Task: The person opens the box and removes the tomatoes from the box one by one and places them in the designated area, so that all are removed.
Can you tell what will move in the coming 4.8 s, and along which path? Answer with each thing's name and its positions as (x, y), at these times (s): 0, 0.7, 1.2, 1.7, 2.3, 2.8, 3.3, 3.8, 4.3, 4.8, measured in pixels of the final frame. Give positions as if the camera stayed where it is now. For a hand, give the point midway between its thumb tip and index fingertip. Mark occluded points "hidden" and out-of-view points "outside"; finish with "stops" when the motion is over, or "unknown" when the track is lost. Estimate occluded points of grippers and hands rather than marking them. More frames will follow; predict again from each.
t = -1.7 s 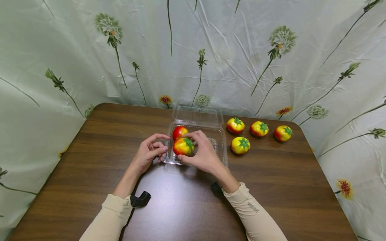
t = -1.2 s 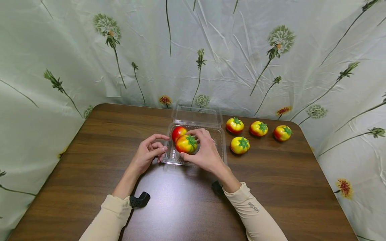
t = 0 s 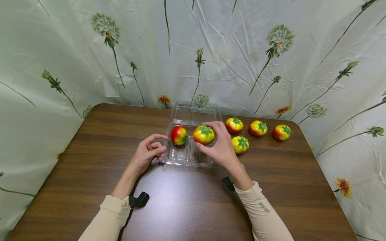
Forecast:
red and yellow tomato: (204, 135) (232, 133) (249, 135) (262, 137) (263, 140) (262, 143) stops
right hand: (198, 135) (227, 133) (245, 133) (258, 136) (260, 139) (260, 142) (260, 142) (259, 142) (259, 139) (257, 135)

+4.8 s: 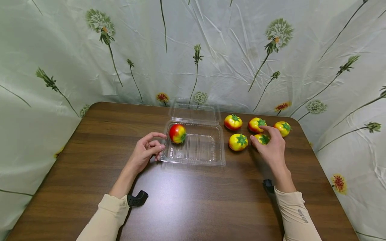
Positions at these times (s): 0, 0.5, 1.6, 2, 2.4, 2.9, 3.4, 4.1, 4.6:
right hand: (256, 132) (244, 128) (197, 129) (184, 132) (176, 132) (171, 136) (172, 135) (171, 132) (173, 132)

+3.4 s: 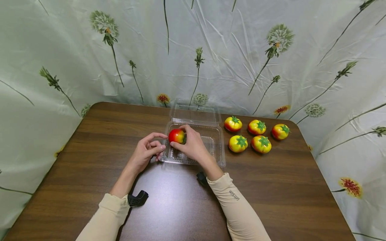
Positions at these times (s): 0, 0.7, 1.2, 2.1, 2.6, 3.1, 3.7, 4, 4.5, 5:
red and yellow tomato: (177, 137) (179, 135) (180, 134) (185, 132) (196, 129) (216, 128) (237, 129) (252, 130) (273, 132) (291, 137)
right hand: (173, 136) (172, 133) (175, 133) (179, 131) (191, 129) (212, 127) (234, 128) (249, 129) (271, 130) (290, 134)

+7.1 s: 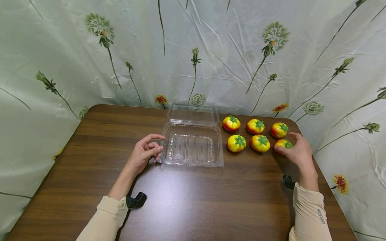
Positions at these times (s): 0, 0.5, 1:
right hand: (283, 140) (284, 131) unknown

